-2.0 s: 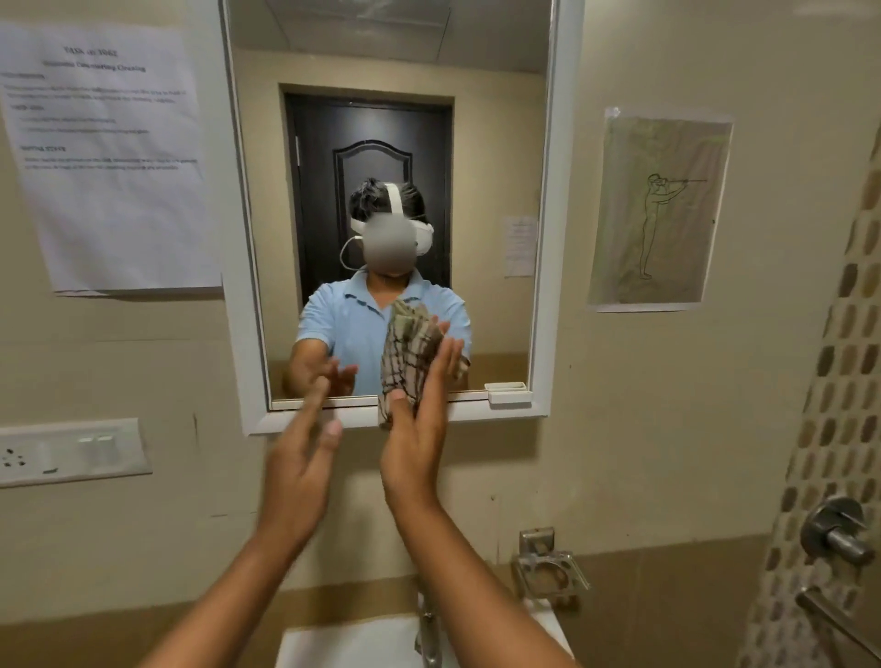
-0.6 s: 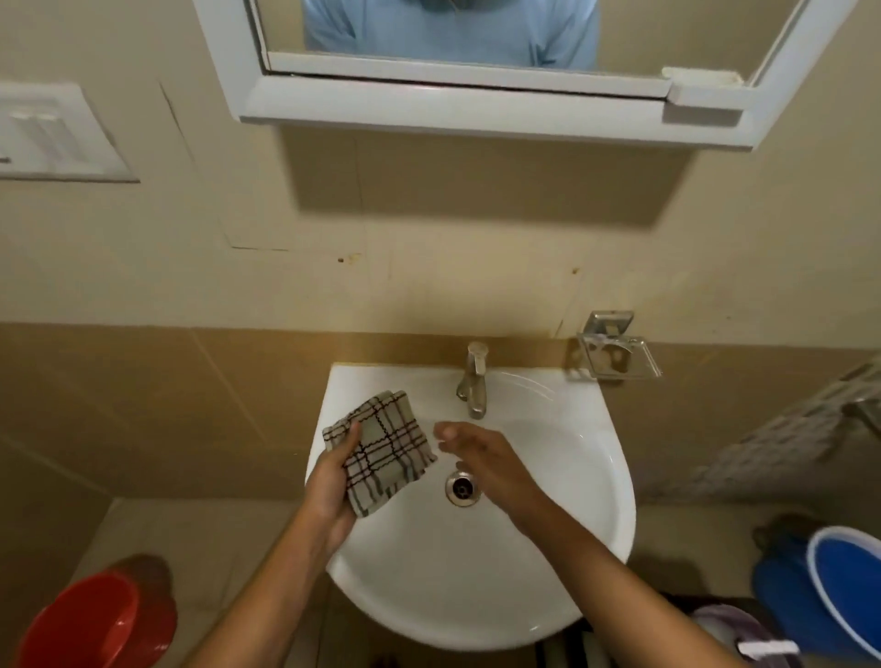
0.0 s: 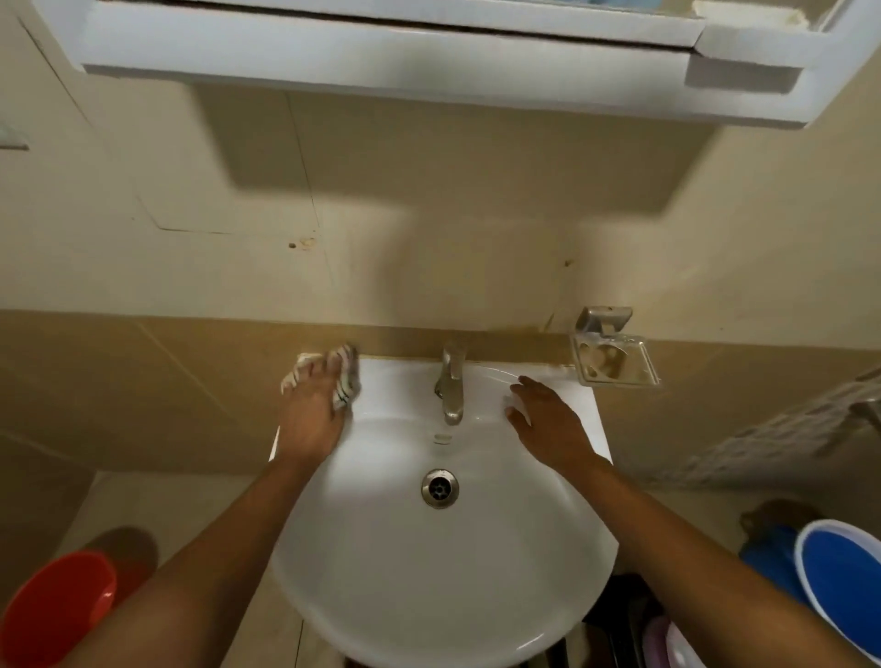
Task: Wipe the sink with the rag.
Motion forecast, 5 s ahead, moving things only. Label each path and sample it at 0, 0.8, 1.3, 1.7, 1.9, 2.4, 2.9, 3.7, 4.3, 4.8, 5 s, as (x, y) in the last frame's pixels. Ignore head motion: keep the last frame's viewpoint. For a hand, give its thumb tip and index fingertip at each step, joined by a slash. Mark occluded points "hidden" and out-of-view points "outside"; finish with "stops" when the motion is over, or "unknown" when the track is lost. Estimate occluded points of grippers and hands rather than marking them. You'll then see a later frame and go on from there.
cream plaid rag: (322, 376) (351, 387) (394, 393) (406, 403) (411, 417) (474, 421) (503, 389) (601, 459) (564, 454) (500, 442) (454, 450)
left hand: (340, 399)/(332, 357) (370, 415)/(366, 368) (425, 416)/(409, 375) (436, 428)/(422, 386) (444, 444)/(429, 399) (503, 443)/(483, 401) (543, 406)/(510, 368) (633, 494)/(629, 445) (594, 433)/(542, 436) (478, 414)/(494, 407) (425, 435)/(447, 426)
right hand: (510, 409)/(514, 384) (538, 431)/(529, 397) (570, 435)/(553, 395) (585, 444)/(571, 405) (589, 445)/(574, 406) (582, 438)/(573, 408) (598, 433)/(590, 409) (644, 471)/(629, 458) (634, 482)/(619, 475) (608, 445)/(604, 437) (603, 444)/(601, 433)

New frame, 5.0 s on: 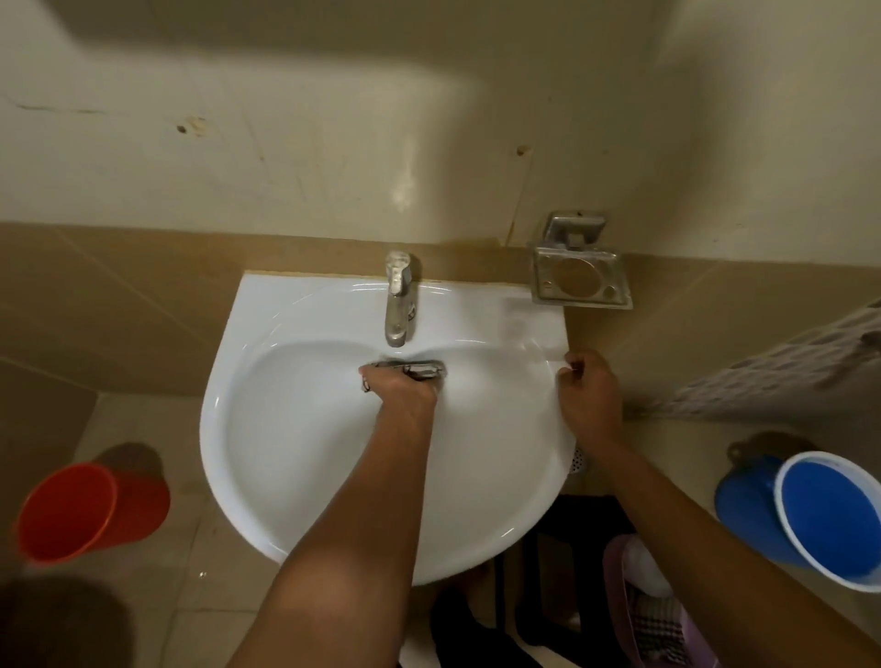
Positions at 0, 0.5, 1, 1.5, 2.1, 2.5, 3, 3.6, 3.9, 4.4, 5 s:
cream plaid rag: (406, 373) (329, 355) (351, 350) (293, 422) (287, 414) (344, 468) (483, 409) (555, 448) (507, 534) (347, 558) (238, 459)
left hand: (375, 358)/(399, 348) (313, 353)/(314, 347) (347, 363)/(355, 340) (281, 459)/(312, 426) (306, 447)/(318, 401) (381, 489)/(370, 448) (516, 392)/(468, 387) (583, 490)/(585, 428) (537, 597)/(536, 517) (348, 623)/(348, 545) (235, 503)/(253, 442)
right hand: (566, 370)/(567, 359) (544, 381)/(564, 361) (537, 403)/(556, 379) (524, 407)/(546, 385) (518, 421)/(546, 395) (541, 436)/(551, 403) (571, 435)/(554, 402) (595, 413)/(587, 398) (569, 458)/(563, 445) (491, 536)/(485, 516) (488, 543)/(483, 518)

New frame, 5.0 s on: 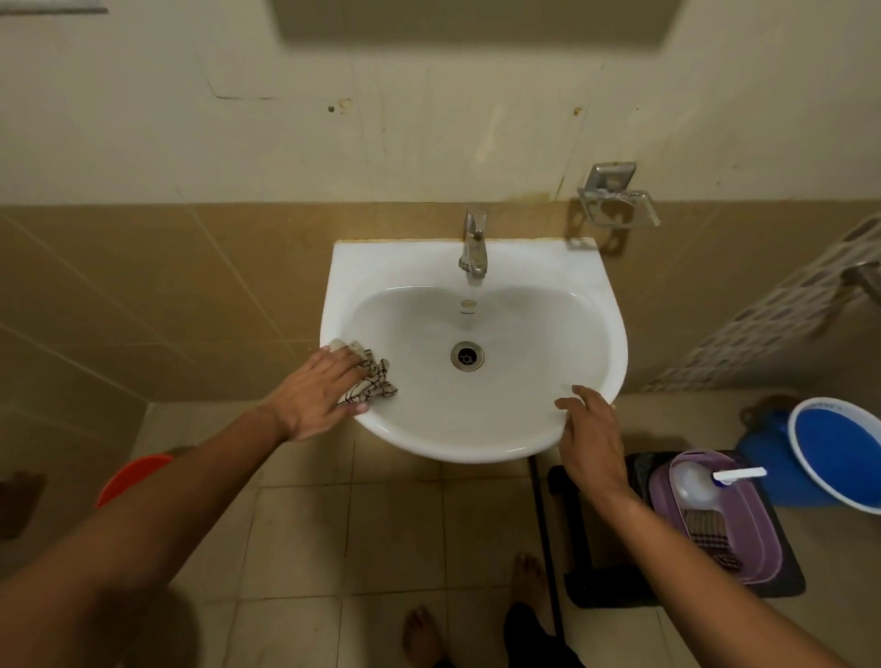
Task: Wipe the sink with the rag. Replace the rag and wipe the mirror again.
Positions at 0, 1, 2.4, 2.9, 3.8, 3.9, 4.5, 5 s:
cream plaid rag: (361, 375) (496, 438) (867, 549) (831, 600) (799, 617) (798, 614) (784, 568) (741, 541)
brown and purple checked rag: (710, 539) (710, 539) (710, 539) (710, 539) (718, 535) (721, 534) (732, 512) (714, 508)
left hand: (367, 403)/(365, 367) (485, 391)/(504, 400) (867, 521)/(846, 522) (779, 531)/(783, 540) (733, 557)/(724, 549) (736, 553)/(725, 547) (735, 494)/(747, 499) (710, 490)/(728, 495)
right hand: (571, 426)/(563, 410) (521, 412)/(505, 410) (851, 528)/(836, 542) (833, 591)/(827, 587) (804, 617)/(798, 613) (803, 616)/(800, 614) (789, 567)/(788, 567) (740, 532)/(747, 555)

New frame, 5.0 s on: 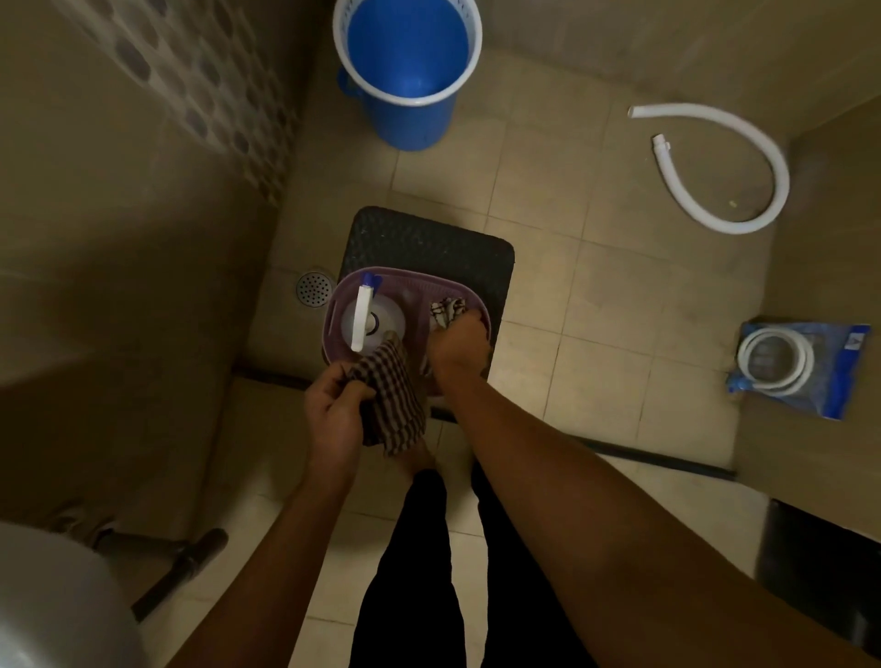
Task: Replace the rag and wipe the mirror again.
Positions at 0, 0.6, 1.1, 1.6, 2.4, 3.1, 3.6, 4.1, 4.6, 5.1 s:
cream plaid rag: (446, 324) (431, 343) (415, 367) hidden hidden hidden hidden hidden hidden hidden
brown and purple checked rag: (391, 394) (392, 394) (459, 377) (444, 424) hidden hidden hidden hidden hidden hidden
left hand: (365, 391)/(375, 385) (367, 387)/(379, 380) (489, 446)/(504, 374) (387, 416)/(391, 411) unknown
right hand: (437, 318)/(463, 313) (442, 326)/(452, 321) (488, 355)/(443, 356) (454, 405)/(410, 385) unknown

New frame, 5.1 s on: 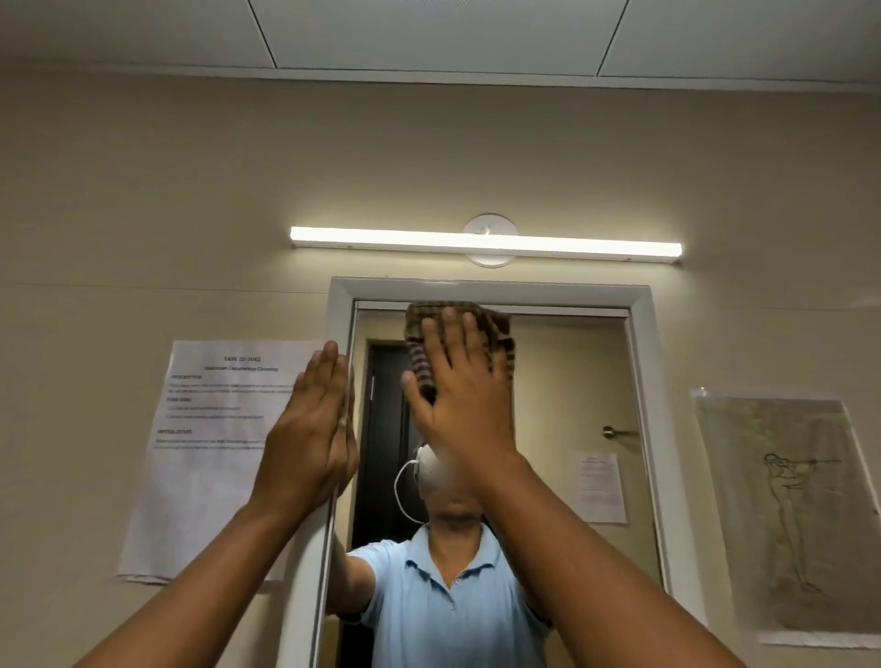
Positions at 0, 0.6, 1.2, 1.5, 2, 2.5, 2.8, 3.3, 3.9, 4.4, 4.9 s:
brown and purple checked rag: (458, 347) (390, 371) (582, 361) (605, 467) (500, 359) (385, 414) (381, 482) (526, 368) (617, 592) (477, 409) (449, 516)
left hand: (345, 416)/(344, 351) (347, 411)/(341, 352) (342, 417)/(340, 356) (342, 415)/(339, 356) (334, 437)/(335, 371) (332, 448)/(326, 387) (317, 478)/(317, 412) (311, 493)/(325, 415) (322, 513)/(323, 435) (312, 517)/(322, 437) (303, 514)/(322, 438)
right hand: (409, 371)/(435, 312) (349, 405)/(362, 341) (539, 389)/(561, 328) (557, 497)/(587, 432) (453, 385)/(479, 328) (337, 452)/(359, 386) (334, 529)/(353, 452) (488, 401)/(503, 338) (575, 643)/(588, 553) (429, 445)/(451, 379) (422, 569)/(425, 488)

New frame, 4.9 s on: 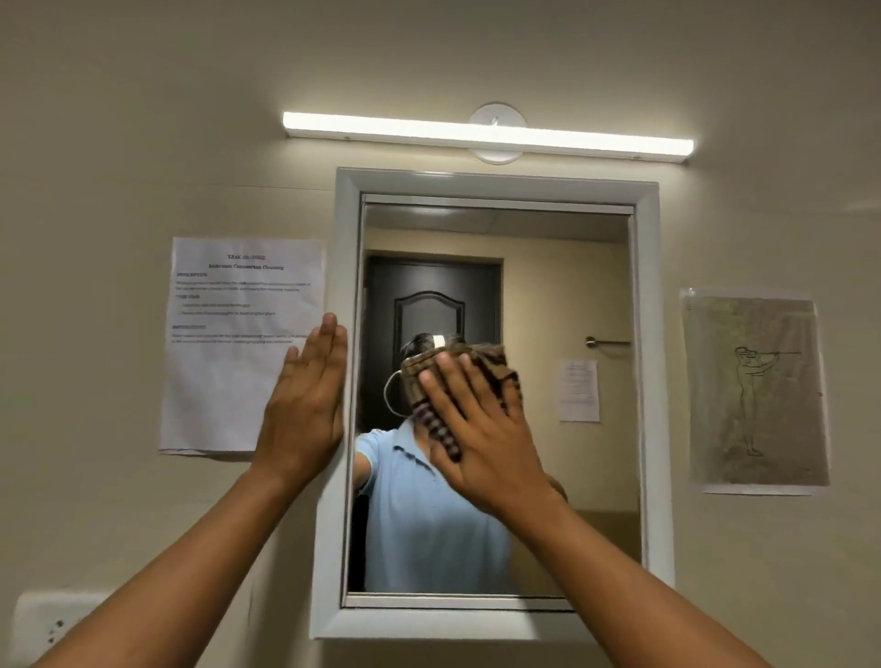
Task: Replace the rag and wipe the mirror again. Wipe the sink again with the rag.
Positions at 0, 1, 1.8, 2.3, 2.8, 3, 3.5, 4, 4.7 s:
brown and purple checked rag: (458, 394) (448, 408) (525, 474) (377, 505) (531, 532) (614, 531) (578, 535) (445, 602) outside
left hand: (328, 393)/(340, 327) (350, 479)/(335, 418) (341, 476)/(335, 417) (317, 563)/(321, 496) (319, 581)/(317, 513) (320, 582)/(318, 514) (320, 581)/(315, 513) (331, 624)/(323, 547) outside
right hand: (435, 436)/(437, 371) (425, 450)/(424, 385) (466, 498)/(507, 437) (335, 546)/(355, 475) (495, 566)/(513, 499) (571, 557)/(601, 495) (521, 554)/(568, 503) (428, 614)/(440, 564) outside

